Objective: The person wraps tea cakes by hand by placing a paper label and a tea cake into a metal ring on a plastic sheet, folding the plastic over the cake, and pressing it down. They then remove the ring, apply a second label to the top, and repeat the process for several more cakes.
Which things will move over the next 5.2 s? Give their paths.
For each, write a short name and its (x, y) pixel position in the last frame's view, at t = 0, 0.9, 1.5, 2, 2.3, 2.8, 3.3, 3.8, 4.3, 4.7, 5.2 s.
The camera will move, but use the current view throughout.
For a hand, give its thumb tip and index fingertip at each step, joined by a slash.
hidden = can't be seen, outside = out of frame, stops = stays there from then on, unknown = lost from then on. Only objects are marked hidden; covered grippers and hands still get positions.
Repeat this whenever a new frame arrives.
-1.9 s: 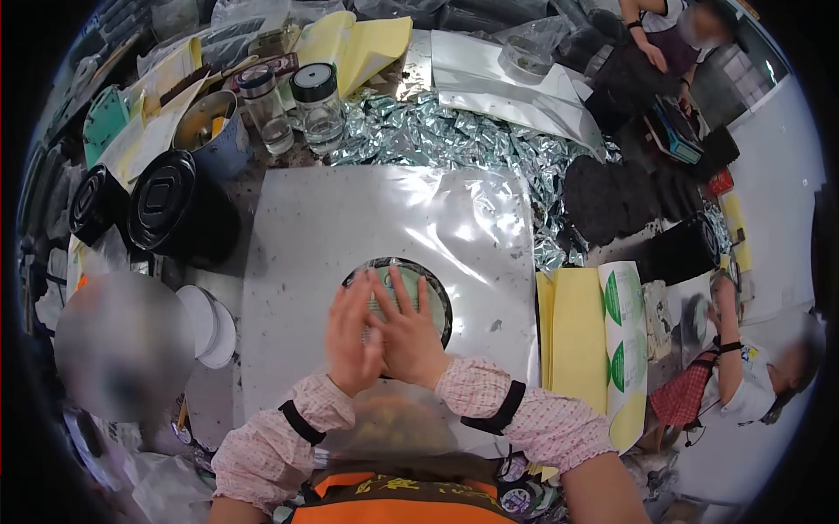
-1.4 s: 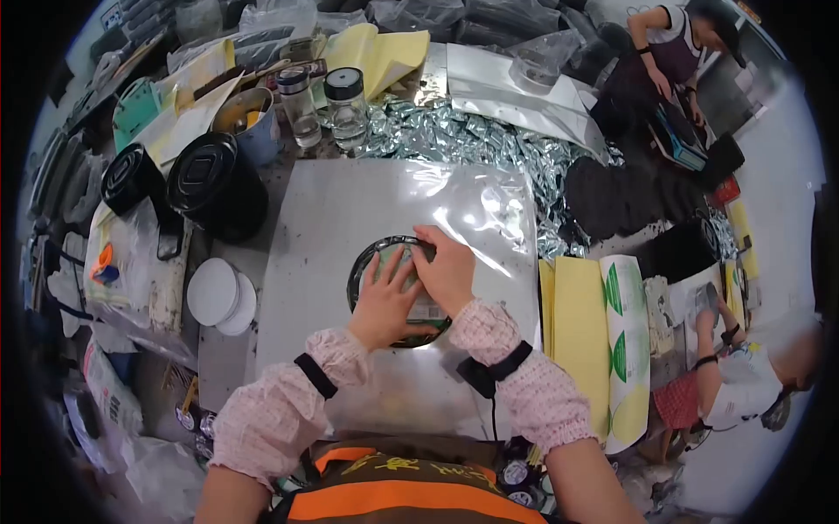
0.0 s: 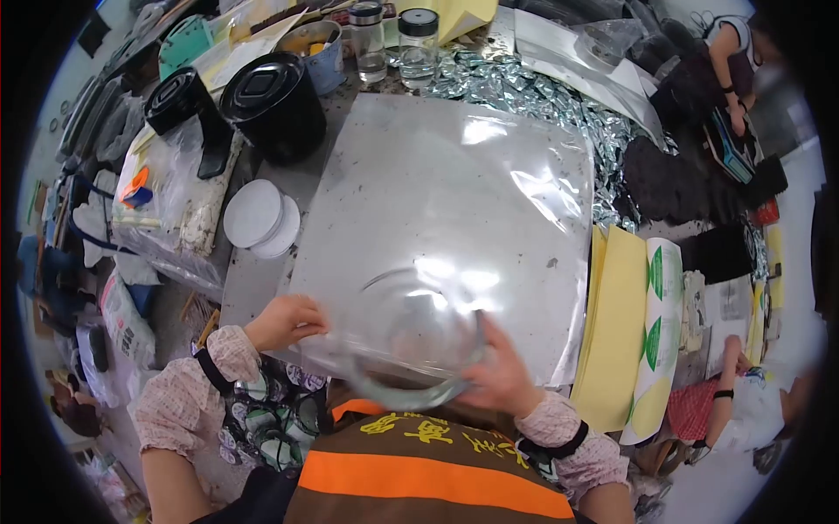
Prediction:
metal ring: (413, 338) (451, 230) stops
round white paper label: (253, 214) (252, 212) (254, 208) (434, 234) hidden hidden hidden hidden hidden hidden hidden
dark round tea cake: hidden (659, 174) (599, 167) (488, 198) (456, 219) (454, 222) (454, 222) (454, 225) hidden hidden hidden
dark round tea cake: hidden hidden hidden (606, 156) (606, 156) (597, 167) (595, 156) (544, 154) (463, 212) (458, 216) (462, 223)
round black plastic tray: (261, 86) (261, 86) (261, 86) (261, 86) (261, 86) (264, 77) (463, 213) (456, 228) hidden hidden hidden
left hand: (321, 331)/(323, 326) (262, 235)/(261, 226) (265, 227)/(263, 224) (432, 280)/(436, 271) (275, 121)/(266, 112) (265, 108)/(265, 101) (457, 283)/(460, 252) (476, 261)/(489, 224) (420, 198)/(425, 172) (452, 233)/(482, 194) (418, 203)/(442, 178)
right hand: (454, 388)/(469, 370) (648, 253)/(654, 249) (631, 185)/(641, 179) (539, 206)/(540, 191) (507, 216)/(520, 195) (614, 185)/(634, 187) (627, 187)/(629, 184) (577, 183)/(568, 168) (496, 227)/(521, 194) (429, 260)/(437, 208) (426, 257)/(436, 200)

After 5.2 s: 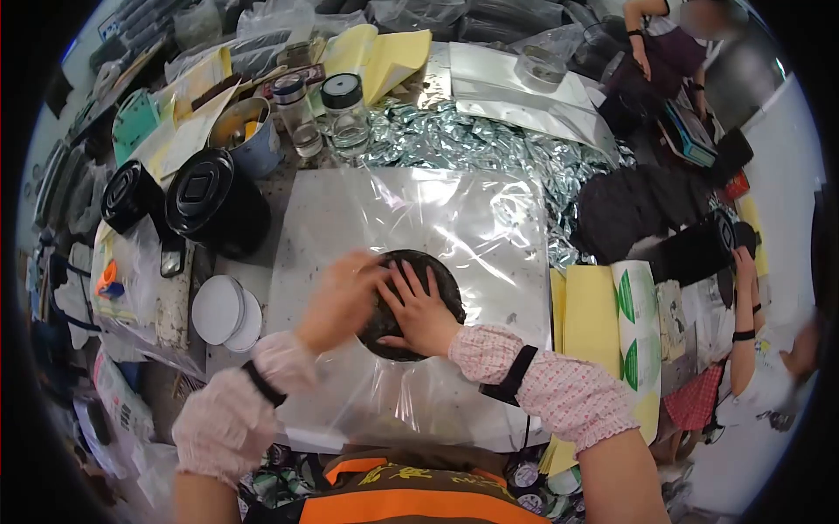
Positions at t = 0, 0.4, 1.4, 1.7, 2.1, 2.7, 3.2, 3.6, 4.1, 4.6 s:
small foil sachet: hidden hidden hidden hidden hidden hidden (563, 183) (562, 182) (426, 296) (427, 299)
left hand: (361, 297)/(380, 271) (406, 370)/(397, 311) (392, 321)/(380, 280) (412, 310)/(390, 257) (393, 304)/(388, 271) (423, 326)/(412, 273) (427, 326)/(412, 275) (425, 321)/(413, 273) (425, 327)/(418, 271) (427, 324)/(421, 272)
right hand: (382, 339)/(383, 282) (383, 336)/(385, 284) (418, 320)/(419, 282) (429, 312)/(424, 298) (414, 290)/(402, 290) (459, 281)/(460, 276) (559, 182)/(561, 181) (557, 186)/(561, 188) (421, 299)/(430, 280) (613, 357)/(622, 346)

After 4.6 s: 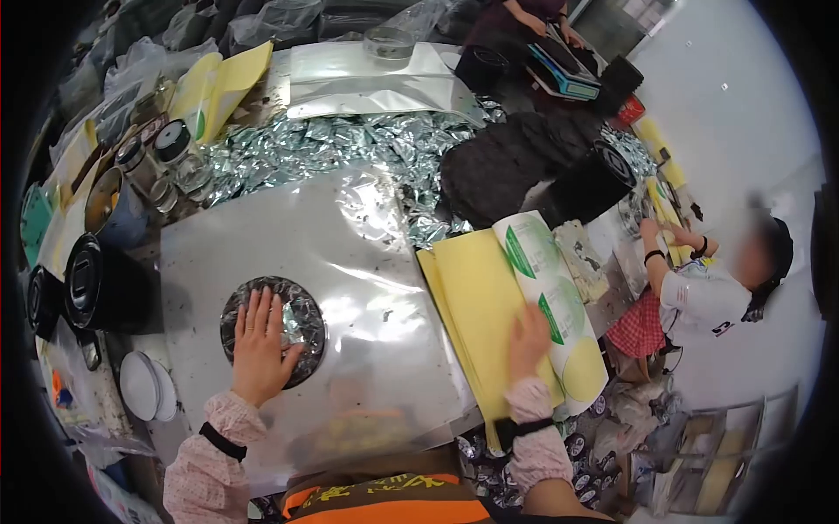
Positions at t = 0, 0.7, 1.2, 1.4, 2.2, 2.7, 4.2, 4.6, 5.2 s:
metal ring: (273, 333) (273, 333) (273, 333) (273, 333) (262, 354) (299, 385) hidden hidden (276, 346)
clear plastic sheet: (273, 333) (273, 333) (273, 333) (273, 333) (271, 350) (269, 338) hidden hidden hidden
clear plastic sheet: hidden hidden hidden hidden hidden (265, 282) (265, 282) (309, 316) (293, 331)
dark round tea cake: (273, 333) (273, 333) (273, 333) (273, 333) (270, 351) (269, 339) hidden hidden hidden
round green and white sticker: (553, 318) (599, 318) (223, 342) (229, 335) (249, 363) (252, 357) hidden hidden hidden
left hand: (299, 347)/(274, 299) (304, 349)/(271, 300) (297, 357)/(289, 322) (267, 332)/(254, 295) (311, 357)/(287, 313) (226, 354)/(217, 336) unknown
right hand: (520, 320)/(525, 307) (585, 323)/(602, 318) (275, 344)/(269, 295) (255, 327)/(252, 277) (265, 305)/(251, 294) (338, 349)/(332, 332) unknown

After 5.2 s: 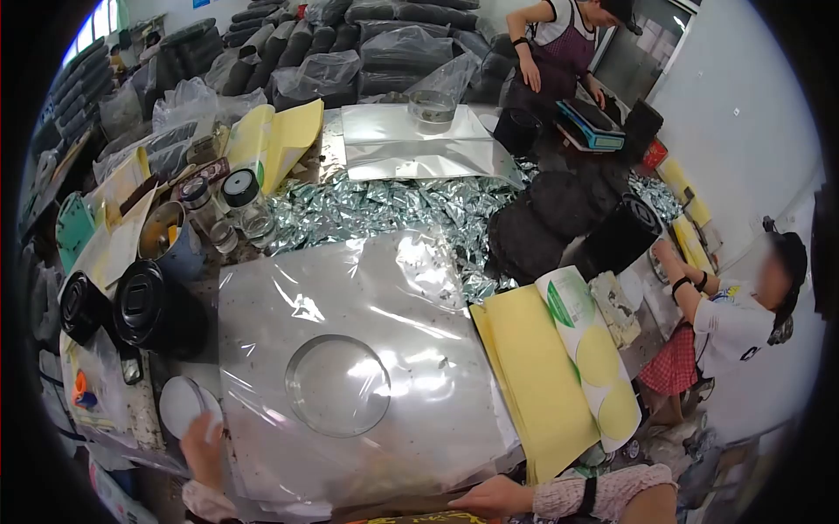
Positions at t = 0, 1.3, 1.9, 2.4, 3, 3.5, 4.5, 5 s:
round white paper label: (182, 407) (332, 375) hidden hidden hidden hidden hidden hidden
dark round tea cake: (527, 241) (405, 307) (334, 382) (338, 384) (338, 384) (338, 383) hidden hidden
dark round tea cake: hidden (457, 262) (446, 254) (469, 260) (442, 281) (396, 295) (336, 386) (336, 387)
round black plastic tray: (138, 301) (138, 301) (139, 297) (133, 295) (342, 380) (339, 385) hidden hidden
left hand: (221, 434)/(215, 427) (337, 418)/(336, 409) (152, 333)/(147, 332) (151, 341)/(148, 335) (374, 416)/(374, 379) (361, 397)/(363, 366) (354, 417)/(361, 364) unknown
right hand: (472, 499)/(453, 496) (459, 307)/(464, 291) (393, 393)/(385, 375) (504, 262)/(507, 253) (483, 293)/(481, 275) (435, 354)/(437, 319) (328, 421)/(317, 394) unknown

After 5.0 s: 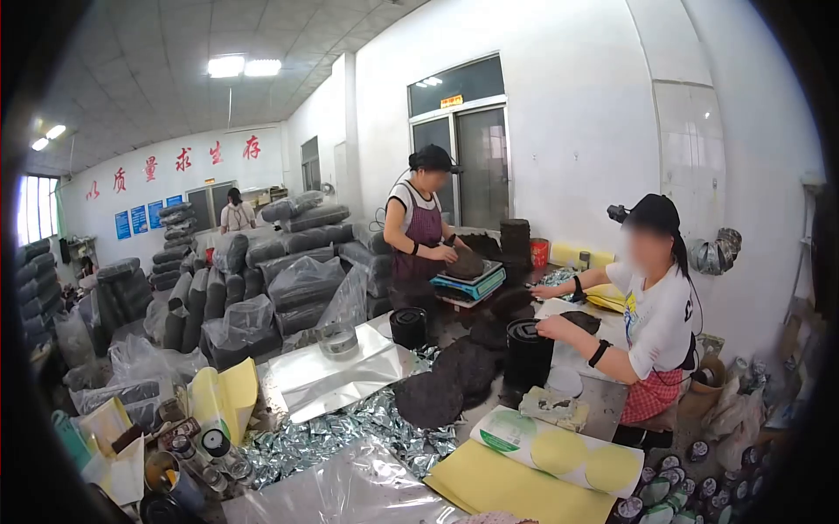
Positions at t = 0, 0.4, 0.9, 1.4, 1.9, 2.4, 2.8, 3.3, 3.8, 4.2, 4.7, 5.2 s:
clear plastic sheet: (341, 495) (341, 495) outside outside outside outside outside outside stops
small foil sachet: hidden hidden hidden hidden hidden hidden hidden (423, 458) (431, 452) (424, 468) outside outside

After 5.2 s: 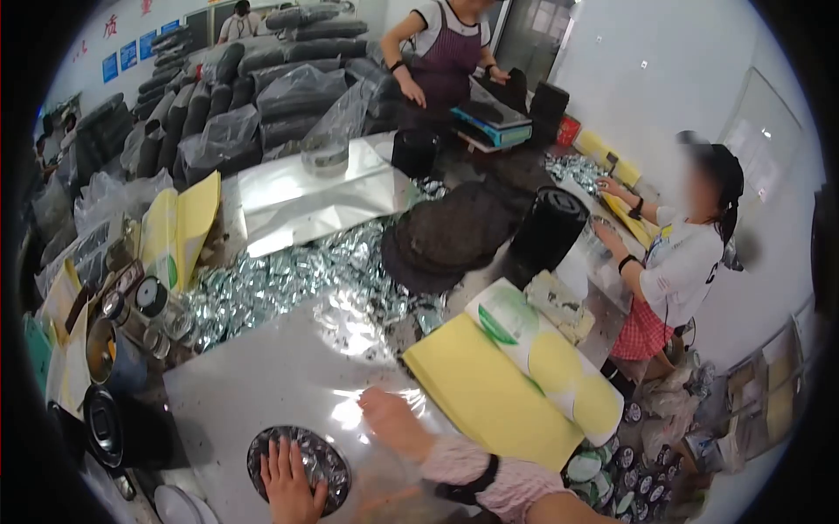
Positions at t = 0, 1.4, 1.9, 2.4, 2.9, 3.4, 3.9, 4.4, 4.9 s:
metal ring: (298, 472) (298, 472) (298, 472) (298, 472) (292, 487) (344, 496) (341, 478) outside (303, 453)
clear plastic sheet: (298, 472) (298, 472) (298, 472) (298, 472) (299, 484) (281, 481) hidden hidden hidden
clear plastic sheet: hidden hidden hidden hidden hidden (285, 447) (306, 472) (303, 466) (313, 443)
dark round tea cake: (298, 472) (298, 472) (298, 472) (298, 472) (298, 485) (281, 482) hidden hidden hidden
round green and white sticker: (506, 320) (556, 278) (290, 475) (281, 471) (293, 487) (278, 487) hidden hidden hidden
left hand: (321, 484)/(290, 444) (326, 483)/(289, 448) (325, 488)/(310, 462) (282, 489)/(257, 462) (330, 489)/(290, 456) (243, 495)/(232, 482) outside outside (191, 516)/(188, 511)
right hand: (362, 410)/(360, 406) (572, 268)/(566, 266) (325, 510)/(297, 465) (287, 496)/(253, 464) (277, 461)/(257, 448) (353, 465)/(343, 455) (385, 513)/(370, 495) outside outside

